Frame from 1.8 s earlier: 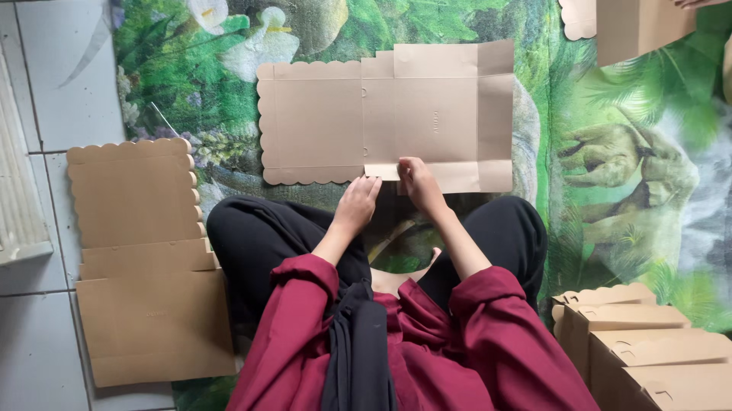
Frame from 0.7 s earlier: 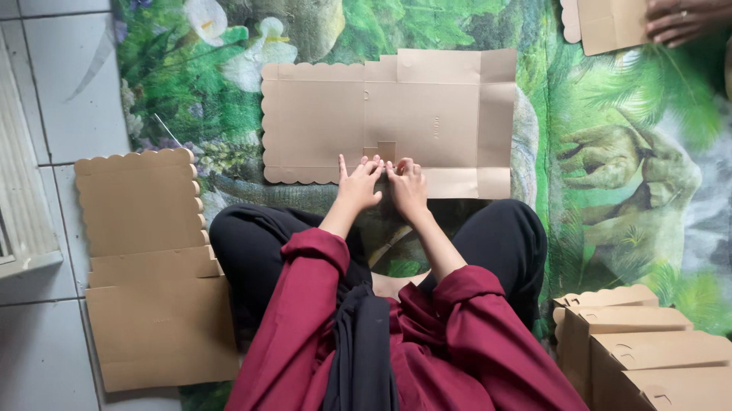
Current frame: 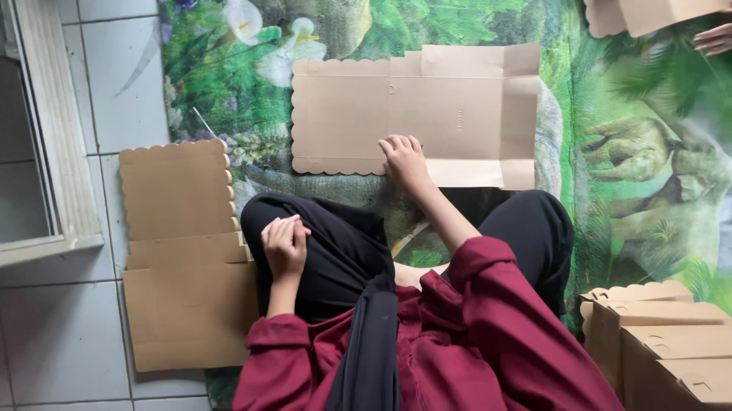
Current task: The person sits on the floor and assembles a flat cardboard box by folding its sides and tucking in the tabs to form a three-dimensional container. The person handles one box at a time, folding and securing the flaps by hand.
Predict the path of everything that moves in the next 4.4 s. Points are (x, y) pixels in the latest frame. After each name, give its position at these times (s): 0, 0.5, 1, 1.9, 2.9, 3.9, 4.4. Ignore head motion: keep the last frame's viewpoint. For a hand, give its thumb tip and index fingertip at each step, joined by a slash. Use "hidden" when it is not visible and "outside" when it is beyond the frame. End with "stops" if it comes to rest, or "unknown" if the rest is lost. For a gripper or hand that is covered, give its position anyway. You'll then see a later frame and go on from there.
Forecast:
brown scalloped cardboard box blank: (413, 116) (447, 129) (447, 134) (450, 130) (451, 132) (450, 129) (450, 135)
left hand: (298, 222)/(303, 231) (295, 222)/(301, 237) (320, 214)/(317, 226) (379, 189)/(379, 188) (407, 212)/(407, 181) (388, 208)/(383, 189) (375, 198)/(376, 181)
right hand: (388, 166)/(381, 142) (448, 187)/(448, 185) (429, 194)/(420, 184) (426, 179)/(435, 176) (421, 206)/(411, 184) (434, 201)/(422, 178) (439, 217)/(426, 186)

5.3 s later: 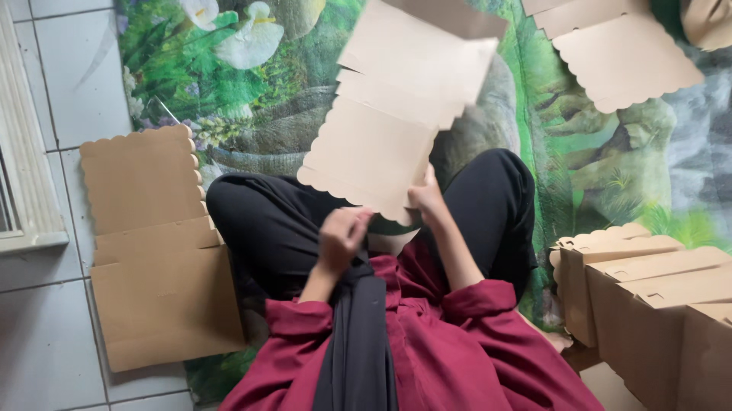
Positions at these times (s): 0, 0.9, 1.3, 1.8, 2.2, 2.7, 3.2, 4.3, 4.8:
brown scalloped cardboard box blank: (397, 100) (346, 75) (344, 71) (343, 72) (340, 68) (343, 73) (343, 68) (362, 58) (364, 58)
left hand: (372, 214)/(366, 221) (266, 199)/(274, 191) (267, 196)/(274, 190) (266, 196)/(274, 190) (264, 197)/(272, 190) (263, 196)/(273, 190) (263, 194)/(273, 196) (261, 194)/(272, 190) (263, 191)/(274, 187)
right hand: (411, 195)/(425, 159) (414, 173)/(432, 161) (416, 174)/(410, 169) (409, 187)/(408, 170) (416, 158)/(418, 151) (426, 172)/(424, 159) (331, 195)/(336, 164) (401, 160)/(408, 155) (390, 165)/(405, 150)

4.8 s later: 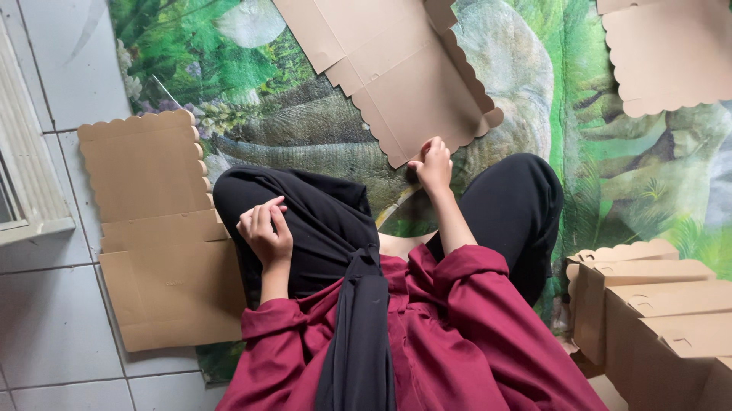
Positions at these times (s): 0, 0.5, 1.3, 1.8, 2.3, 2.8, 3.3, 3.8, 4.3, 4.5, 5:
brown scalloped cardboard box blank: (387, 43) (384, 40) (384, 39) (382, 40) (386, 59) (392, 55) (354, 95) (356, 91) stops
left hand: (274, 206)/(285, 200) (275, 203)/(287, 198) (274, 202)/(286, 201) (272, 205)/(286, 204) (336, 191)/(340, 184) (385, 156)/(391, 142) (396, 145)/(398, 150) (406, 136)/(402, 134) (422, 167)/(422, 136) (422, 169)/(420, 137) (412, 163)/(418, 139)
right hand: (408, 165)/(426, 150) (407, 167)/(432, 142) (411, 173)/(433, 141) (393, 168)/(402, 153) (409, 156)/(411, 127) (419, 155)/(415, 141) (442, 164)/(428, 152) (435, 142)/(444, 141) (435, 138)/(446, 137) (439, 131)/(448, 122) (426, 166)/(420, 141)

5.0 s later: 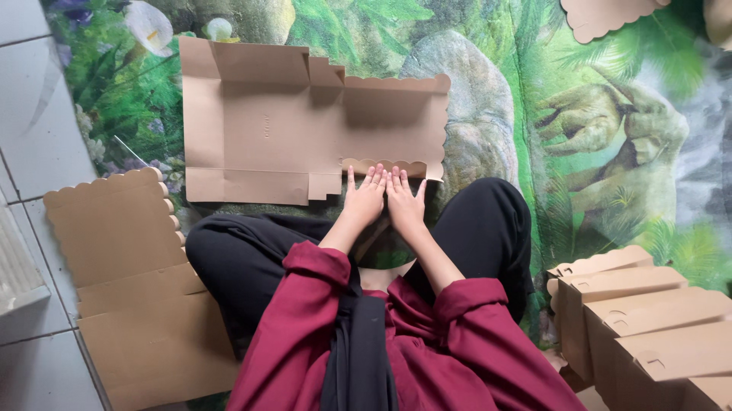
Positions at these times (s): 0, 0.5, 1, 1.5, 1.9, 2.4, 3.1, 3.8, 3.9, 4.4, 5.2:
brown scalloped cardboard box blank: (317, 129) (315, 130) (316, 129) (314, 131) (314, 127) (313, 135) (309, 136) (329, 142) (332, 138) (337, 137) (339, 137)
left hand: (382, 197)/(386, 172) (385, 200)/(382, 171) (379, 200)/(371, 172) (355, 199)/(346, 173) (350, 200)/(346, 172) (248, 205)/(254, 230) (208, 214)/(218, 233) (330, 190)/(336, 186) (331, 184)/(337, 178) (341, 180)/(327, 163) (340, 197)/(344, 175)
right hand: (396, 198)/(388, 174) (399, 215)/(402, 176) (403, 206)/(401, 175) (405, 206)/(407, 176) (405, 208)/(405, 175) (405, 200)/(401, 187) (327, 207)/(312, 177) (343, 190)/(341, 184) (360, 176)/(356, 158) (369, 196)/(352, 179) (363, 199)/(356, 178)

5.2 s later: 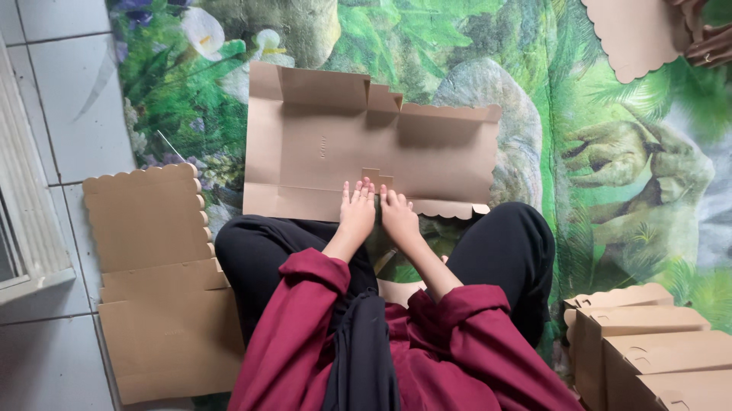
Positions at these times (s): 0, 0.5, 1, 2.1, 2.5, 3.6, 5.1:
brown scalloped cardboard box blank: (372, 147) (372, 149) (371, 149) (429, 141) (428, 140) (424, 149) (427, 151)
left hand: (366, 206)/(371, 185) (360, 205)/(372, 181) (251, 218)/(265, 232) (244, 225)/(261, 238) (316, 219)/(308, 216) (357, 202)/(345, 187) (375, 226)/(372, 196)
right hand: (389, 209)/(383, 188) (393, 218)/(386, 192) (409, 232)/(401, 220) (407, 226)/(394, 187) (397, 206)/(392, 198) (420, 185)/(425, 185) (411, 224)/(392, 188)

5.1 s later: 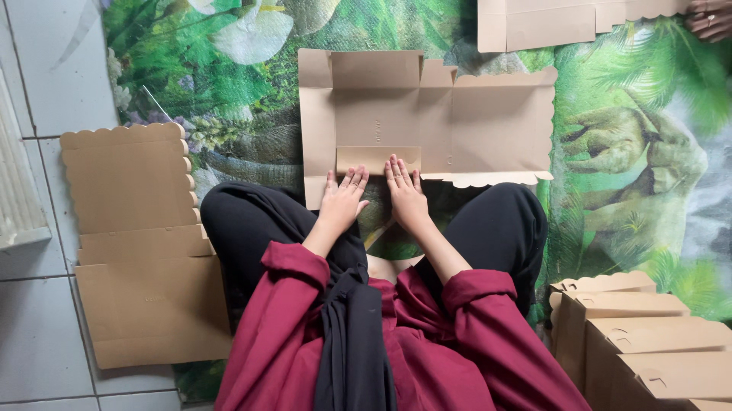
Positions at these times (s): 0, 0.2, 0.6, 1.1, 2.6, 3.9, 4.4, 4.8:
brown scalloped cardboard box blank: (426, 129) (427, 128) (420, 122) (417, 116) (416, 115) (410, 120) (404, 125) (442, 81)
left hand: (368, 203)/(367, 172) (370, 202)/(368, 170) (374, 197)/(365, 166) (377, 195)/(365, 166) (361, 195)/(356, 170) (252, 204)/(253, 227) stops
right hand: (404, 203)/(388, 164) (405, 201)/(388, 162) (408, 193)/(383, 156) (398, 201)/(383, 169) (413, 202)/(409, 162) (329, 166)/(333, 150) (378, 195)/(386, 212) (473, 163)/(463, 171)

